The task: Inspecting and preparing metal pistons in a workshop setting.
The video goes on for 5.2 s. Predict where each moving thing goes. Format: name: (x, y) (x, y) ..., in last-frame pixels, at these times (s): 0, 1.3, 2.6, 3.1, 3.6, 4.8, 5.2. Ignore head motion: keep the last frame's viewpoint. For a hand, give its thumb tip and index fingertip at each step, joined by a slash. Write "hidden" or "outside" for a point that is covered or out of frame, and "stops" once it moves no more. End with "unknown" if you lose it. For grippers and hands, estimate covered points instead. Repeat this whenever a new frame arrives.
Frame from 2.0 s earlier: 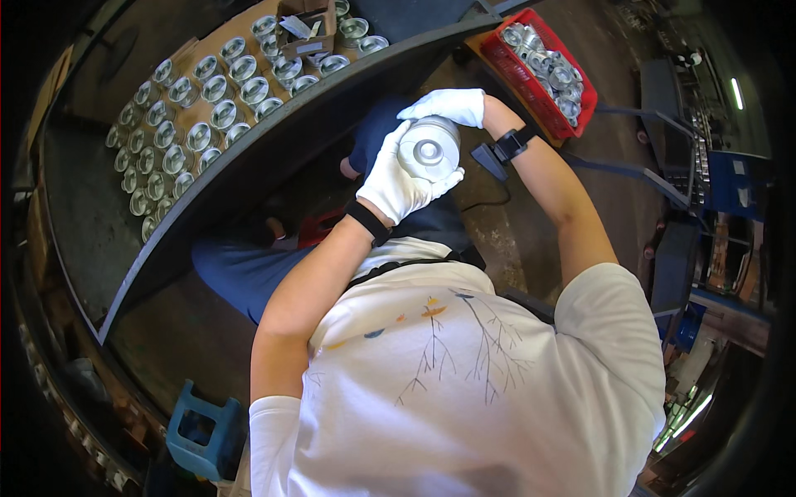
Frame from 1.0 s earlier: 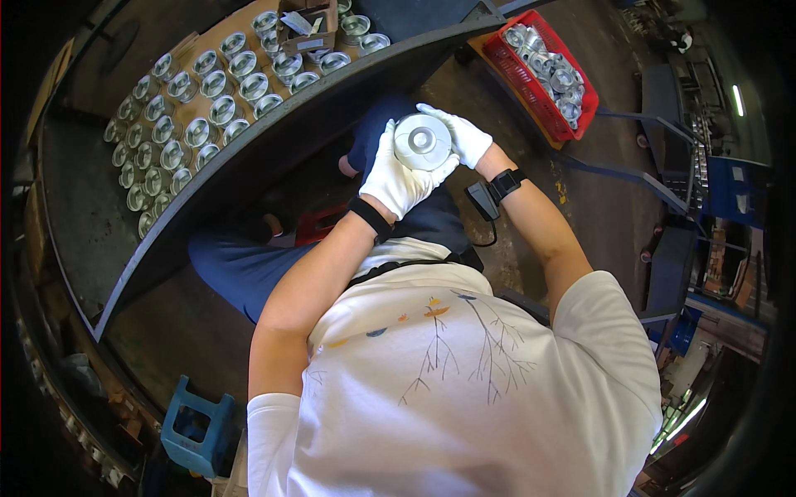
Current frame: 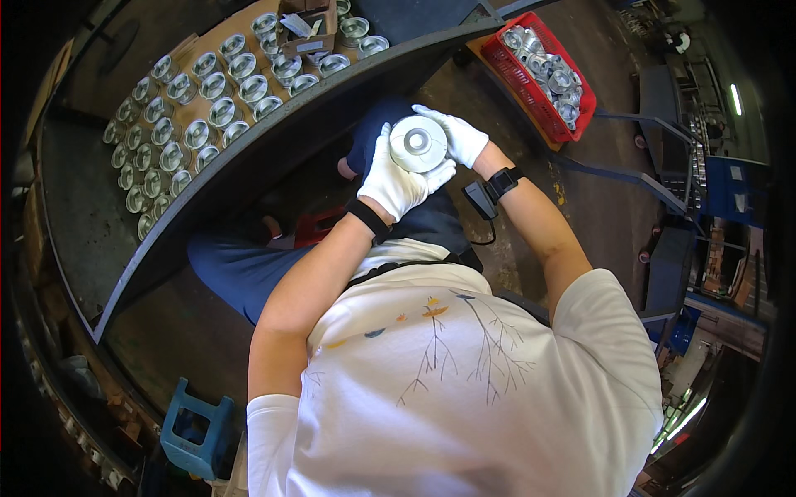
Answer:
silver metal piston: (418, 143) (429, 154) (420, 160) stops
left hand: (385, 127)/(429, 128) (450, 155)/(448, 141) (412, 182)/(426, 161) (411, 179)/(419, 159) (402, 182)/(420, 164) stops
right hand: (425, 123)/(410, 110) (403, 124)/(390, 126) (386, 132)/(370, 136) stops

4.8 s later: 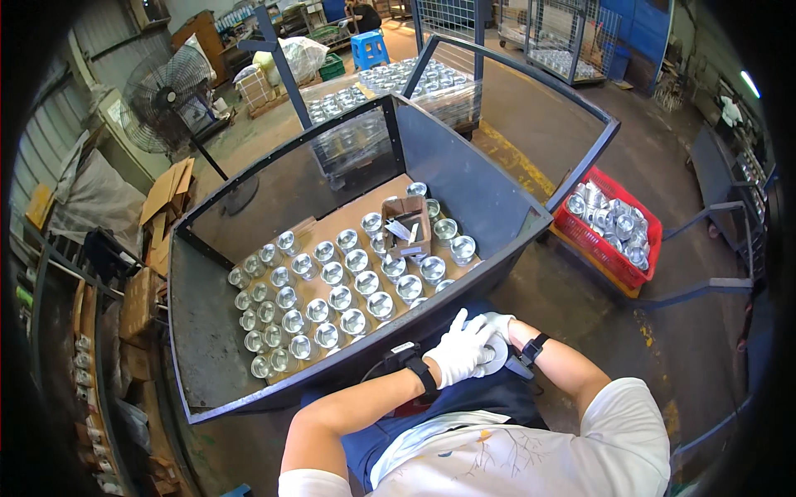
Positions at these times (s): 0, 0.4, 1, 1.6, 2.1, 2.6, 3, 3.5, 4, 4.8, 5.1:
silver metal piston: (491, 353) (493, 354) (486, 340) (485, 342) (482, 341) (470, 315) (477, 317) (480, 317) (482, 317) (484, 307) (487, 280)
left hand: (481, 370)/(489, 356) (482, 368)/(492, 355) (454, 358)/(480, 339) (451, 359)/(458, 340) (465, 315)/(483, 317) (445, 301)/(473, 292) (451, 303)/(479, 293) (454, 303)/(479, 294) (456, 301)/(481, 293) (456, 292)/(481, 284) (464, 253)/(490, 256)
right hand: (471, 327)/(463, 331) (471, 329)/(462, 333) (475, 305)/(466, 310) (476, 309)/(469, 320) (470, 305)/(461, 311) (483, 295)/(470, 286) (485, 295)/(475, 288) (488, 295)/(476, 289) (491, 295)/(478, 291) (496, 281)/(482, 272) (504, 244)/(488, 238)

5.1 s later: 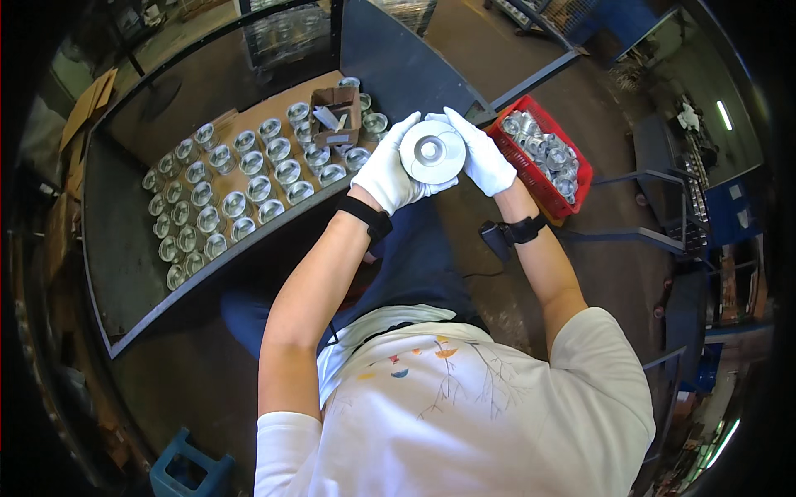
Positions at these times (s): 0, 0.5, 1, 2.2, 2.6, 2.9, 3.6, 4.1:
silver metal piston: (433, 152) (440, 127) (397, 113) (363, 128) (252, 184) (249, 186) (253, 193) (254, 183)
left hand: (414, 116)/(440, 125) (415, 100)/(445, 101) (366, 96)/(397, 89) (336, 113)/(363, 104) (219, 175)/(250, 162) (211, 188)/(246, 173) (210, 201)/(271, 194) (214, 187)/(254, 171)
right hand: (454, 119)/(435, 113) (448, 91)/(431, 90) (399, 83)/(385, 79) (364, 91)/(354, 102) (353, 68)/(361, 82) (342, 99)/(349, 101) (339, 151)/(348, 144) (359, 111)/(362, 112)

